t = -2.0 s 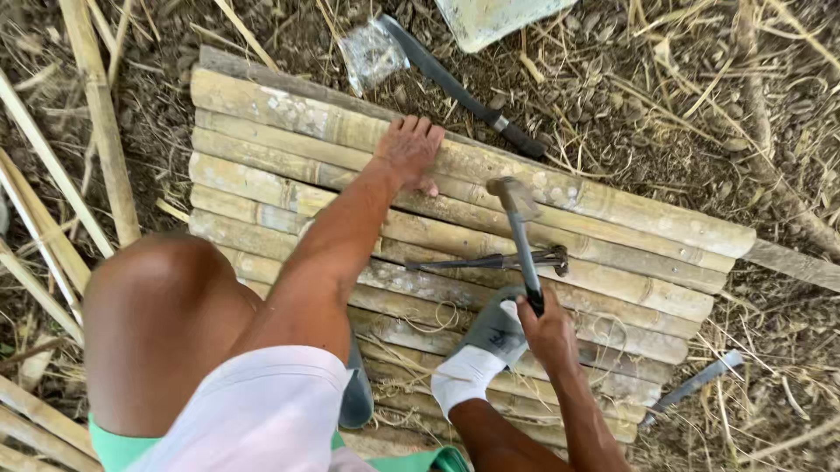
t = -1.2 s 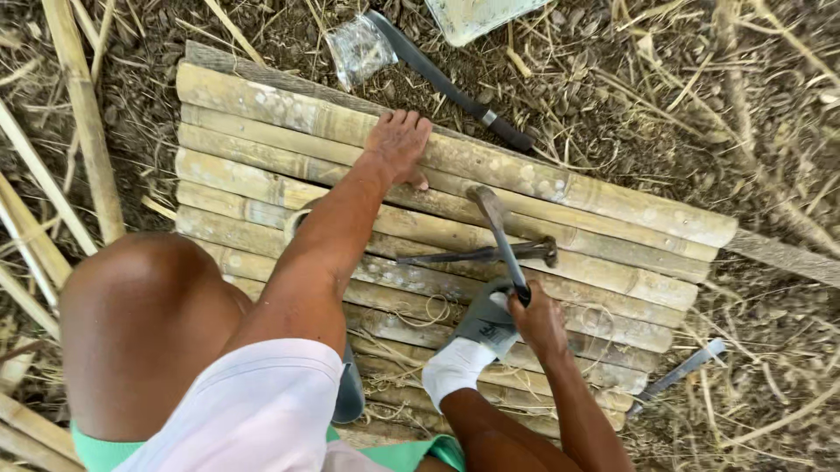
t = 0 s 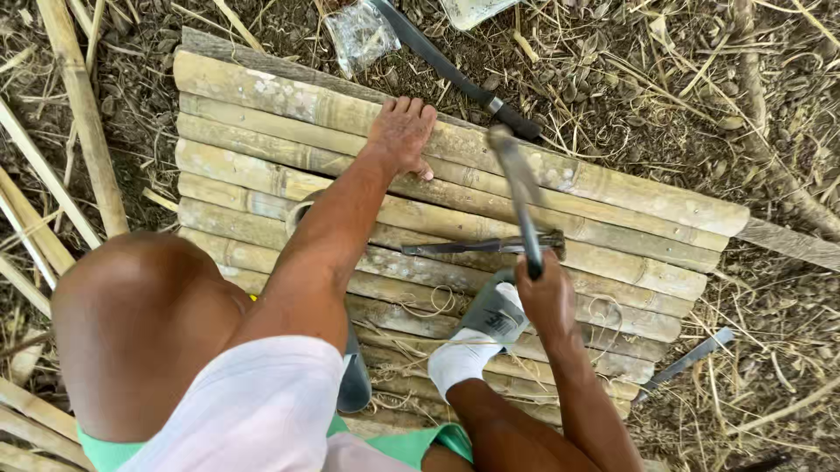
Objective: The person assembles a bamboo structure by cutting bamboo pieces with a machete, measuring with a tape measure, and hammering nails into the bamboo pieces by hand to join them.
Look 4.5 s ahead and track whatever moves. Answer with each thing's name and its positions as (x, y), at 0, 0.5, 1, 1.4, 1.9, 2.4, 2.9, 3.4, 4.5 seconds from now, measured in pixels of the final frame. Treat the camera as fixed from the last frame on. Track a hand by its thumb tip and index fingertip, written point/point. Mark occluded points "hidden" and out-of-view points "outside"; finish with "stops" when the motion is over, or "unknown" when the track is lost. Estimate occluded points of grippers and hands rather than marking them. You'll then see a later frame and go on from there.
claw hammer: (524, 210) (505, 248) (492, 214) (665, 292) (678, 305) (665, 293) (664, 303) (648, 281) (649, 292)
left hand: (422, 173)/(417, 122) (425, 169)/(423, 120) (412, 184)/(402, 126) (414, 184)/(409, 122) (404, 164)/(402, 100) (400, 150)/(394, 79) (393, 146)/(386, 75) (395, 145)/(383, 90) (287, 180)/(288, 183)
right hand: (520, 259)/(533, 267) (513, 297)/(522, 302) (501, 268)/(513, 266) (622, 308)/(621, 318) (630, 322)/(629, 334) (624, 321)/(613, 328) (620, 316)/(609, 329) (605, 306)/(602, 320) (598, 311)/(597, 324)

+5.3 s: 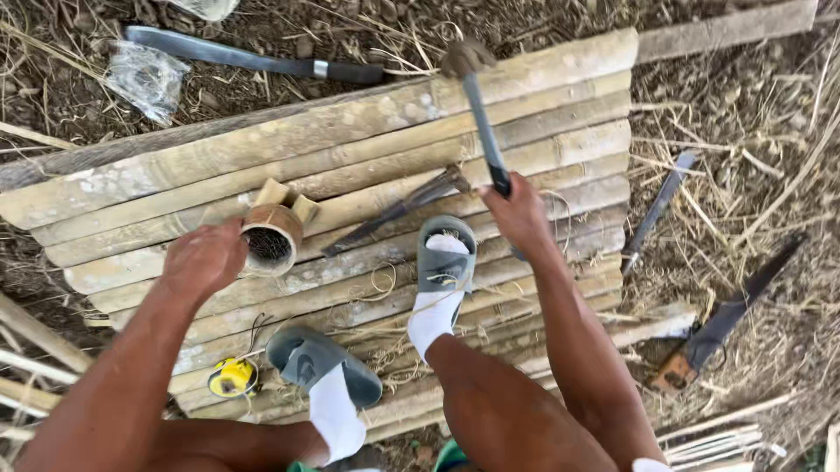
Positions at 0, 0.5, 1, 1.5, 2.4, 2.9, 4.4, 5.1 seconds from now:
claw hammer: (486, 135) (506, 113) (578, 297) outside (650, 388) (637, 349) (607, 284) (622, 285)
bamboo cup of nails: (272, 236) (391, 261) (571, 349) outside (644, 407) (639, 382) (621, 310) (621, 310)
left hand: (243, 242)/(237, 236) (368, 289)/(351, 293) (557, 364)/(532, 338) outside (599, 426)/(583, 418) (649, 462)/(631, 452) outside outside
right hand: (482, 189)/(499, 195) (526, 198)/(538, 202) (592, 379)/(588, 363) outside (647, 418)/(647, 421) (644, 394)/(648, 394) (569, 398)/(587, 381) (453, 395)/(470, 363)

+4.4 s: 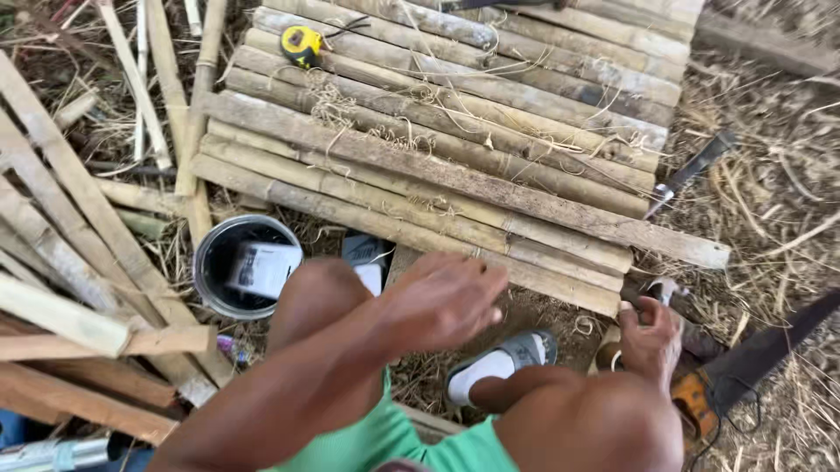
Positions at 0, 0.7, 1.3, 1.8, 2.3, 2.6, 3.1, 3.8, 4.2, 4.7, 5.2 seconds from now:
claw hammer: (664, 299) (675, 301) (685, 303) stops
yellow tape measure: (301, 46) (301, 46) (310, 26) (245, 7) (295, 123) (343, 38) outside (674, 370) (685, 426) (622, 424) (622, 424)
long wooden plank: (459, 180) (459, 180) (458, 201) (529, 156) outside (790, 457) (739, 454) stops
left hand: (497, 315)/(496, 284) (258, 54)/(255, 51) (316, 39)/(295, 18) (247, 22)/outside (298, 127)/(275, 124) (340, 41)/(341, 50) (837, 130)/outside (774, 263)/(813, 210) (557, 165)/(557, 123) (448, 177)/(451, 144) (388, 57)/(431, 3)
right hand: (629, 305)/(650, 301) (564, 194)/(586, 188) (532, 183)/(540, 147) (629, 209)/(663, 181) (727, 437)/outside (713, 471)/outside outside (672, 365)/(684, 378) (686, 419)/(701, 432) (604, 279)/(625, 277) (535, 175)/(551, 166)

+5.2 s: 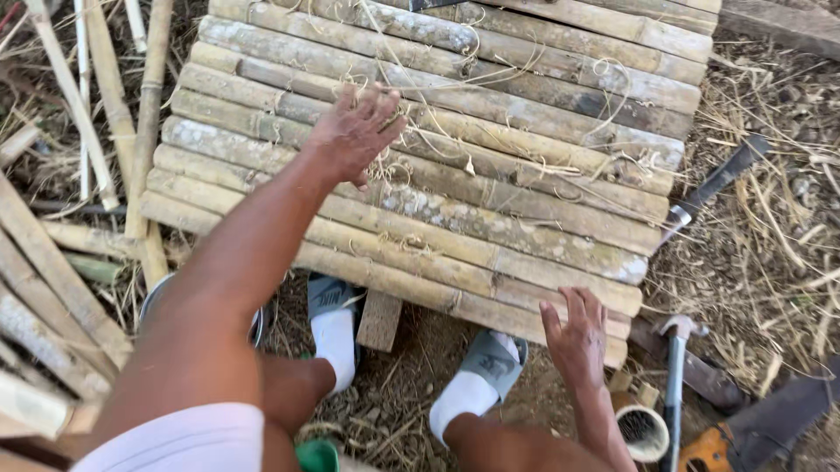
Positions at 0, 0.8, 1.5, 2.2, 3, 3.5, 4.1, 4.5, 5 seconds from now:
dark metal chisel: hidden outside outside (559, 12) (663, 291) outside hidden hidden hidden
left hand: (359, 188)/(401, 116) (349, 171)/(343, 168) unknown
right hand: (546, 305)/(564, 289) (574, 296)/(592, 284) (688, 83)/(752, 64) (639, 222)/(641, 212) (615, 319)/(632, 311) outside outside (706, 341)/(731, 325) (604, 266)/(625, 246)

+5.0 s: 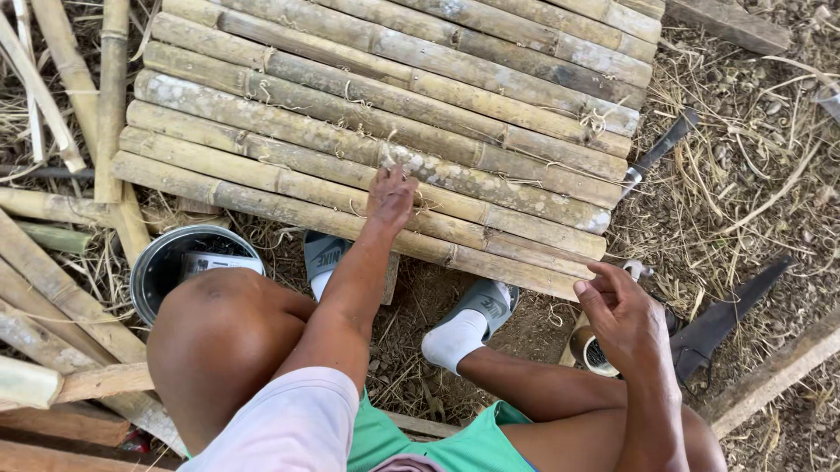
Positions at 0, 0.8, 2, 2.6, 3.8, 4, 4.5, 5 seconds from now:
claw hammer: (634, 273) (634, 273) (634, 273) (634, 273) (678, 248) (710, 223) (833, 242) (449, 334)
bamboo slat panel: (400, 105) (400, 105) (400, 105) (400, 105) (400, 105) (400, 105) (400, 105) (385, 154)
left hand: (399, 198)/(405, 195) (404, 264)/(396, 263) (318, 198)/(321, 204) (417, 228)/(397, 224) (408, 282)/(391, 267) (410, 288)/(394, 272) (349, 238)/(332, 247) (317, 251)/(334, 250)
right hand: (581, 285)/(592, 267) (560, 307)/(574, 284) (544, 267)/(562, 249) outside (692, 316)/(710, 318) (713, 292)/(723, 297) (788, 277)/(801, 272) (460, 384)/(467, 384)

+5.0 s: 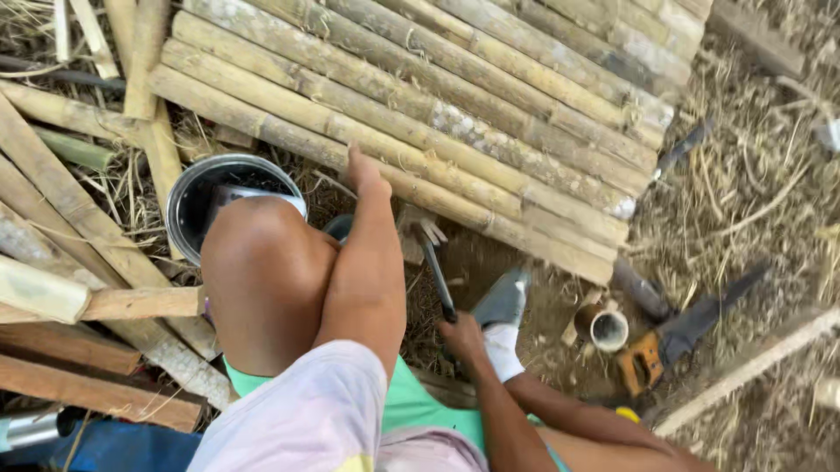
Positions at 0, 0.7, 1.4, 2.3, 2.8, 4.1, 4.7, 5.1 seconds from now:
claw hammer: (437, 278) (453, 235) (418, 284) stops
bamboo slat panel: (440, 85) (491, 7) outside outside (713, 49) (678, 126) (712, 161) (545, 99)
left hand: (354, 140)/(365, 150) outside/(357, 10) outside outside outside (455, 165)/(480, 163) (656, 128)/(645, 120) (397, 87)/(398, 74)
right hand: (443, 320)/(446, 323) (458, 281)/(468, 282) (614, 205)/(613, 205) (584, 217)/(598, 206) (584, 217)/(607, 212) unknown

